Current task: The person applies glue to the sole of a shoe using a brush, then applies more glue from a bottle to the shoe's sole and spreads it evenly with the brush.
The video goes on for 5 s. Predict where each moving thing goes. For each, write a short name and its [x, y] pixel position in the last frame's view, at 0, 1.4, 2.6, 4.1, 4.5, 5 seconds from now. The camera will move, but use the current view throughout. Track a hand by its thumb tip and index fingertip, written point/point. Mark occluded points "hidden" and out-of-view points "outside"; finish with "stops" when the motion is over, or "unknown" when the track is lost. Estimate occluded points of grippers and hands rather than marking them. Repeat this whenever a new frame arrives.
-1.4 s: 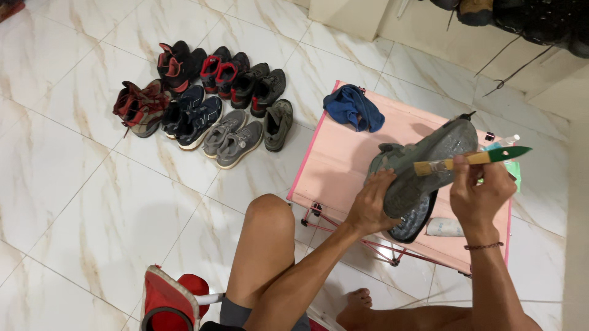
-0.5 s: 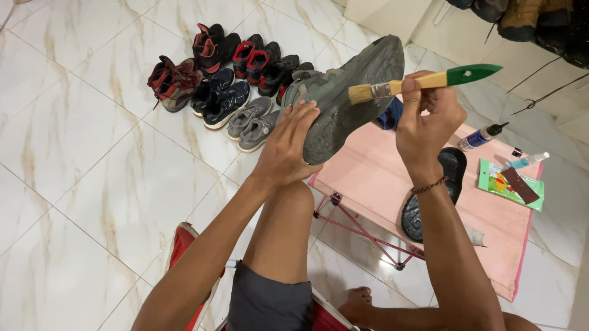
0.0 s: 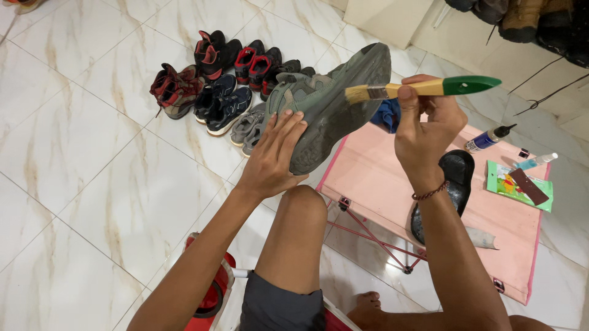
gray-green sneaker without its outsole: [331, 107] [327, 86] [324, 85] [450, 174] [447, 169] [439, 165]
paintbrush with green-tipped wooden handle: [422, 89] [344, 126] [318, 172] [518, 170] [492, 176] [506, 182]
left hand: [308, 169]/[307, 126] [312, 153]/[296, 117] [308, 152]/[291, 120] [419, 227]/[414, 183] [425, 221]/[414, 179] [418, 218]/[403, 176]
right hand: [408, 87]/[406, 88] [336, 132]/[337, 129] [320, 180]/[311, 174] [513, 170]/[512, 168] [491, 173]/[487, 173] [502, 183]/[501, 179]

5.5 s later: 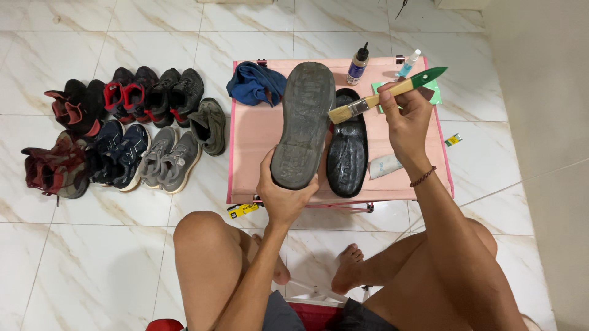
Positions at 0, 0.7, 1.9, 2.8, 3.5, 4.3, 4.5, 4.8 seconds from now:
paintbrush with green-tipped wooden handle: [387, 94] [367, 97] [340, 168] [323, 190] [319, 206] [334, 173] [346, 178] [354, 154]
left hand: [316, 183]/[278, 153] [316, 185]/[280, 154] [311, 177]/[273, 149] [313, 172]/[275, 144] [313, 170]/[274, 145] [321, 166]/[277, 139] [314, 164]/[275, 146] [314, 166]/[269, 139]
right hand: [385, 92]/[380, 91] [360, 101]/[362, 98] [331, 174]/[331, 171] [321, 196]/[315, 193] [319, 207]/[308, 202] [325, 178]/[325, 174] [337, 178]/[336, 177] [351, 157]/[349, 155]

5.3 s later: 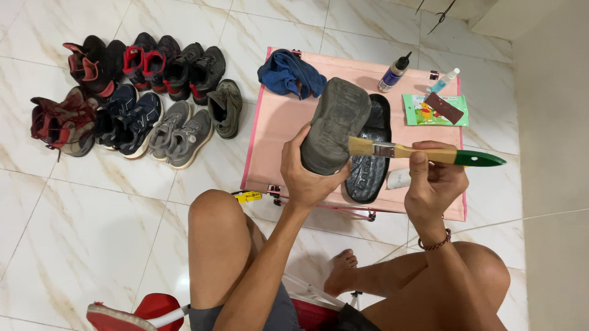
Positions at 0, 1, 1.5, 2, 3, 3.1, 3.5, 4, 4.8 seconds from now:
gray-green sneaker without its outsole: [335, 125] [340, 144] [345, 146] [341, 144] [344, 140] [343, 141] [349, 140] [351, 140] [346, 133]
paintbrush with green-tipped wooden handle: [425, 154] [385, 115] [366, 106] [385, 101] [356, 204] [354, 219] [348, 211] [352, 201] [451, 123]
left hand: [346, 167]/[310, 132] [348, 191]/[318, 165] [347, 192]/[318, 166] [345, 191]/[317, 166] [350, 192]/[322, 168] [347, 193]/[323, 169] [344, 196]/[323, 166] [344, 196]/[330, 167] [344, 188]/[320, 162]
right hand: [422, 155]/[420, 154] [383, 116]/[379, 116] [363, 109]/[361, 106] [380, 104]/[378, 101] [354, 211]/[347, 204] [356, 222]/[345, 216] [351, 221]/[345, 211] [351, 209]/[346, 202] [460, 116]/[447, 125]

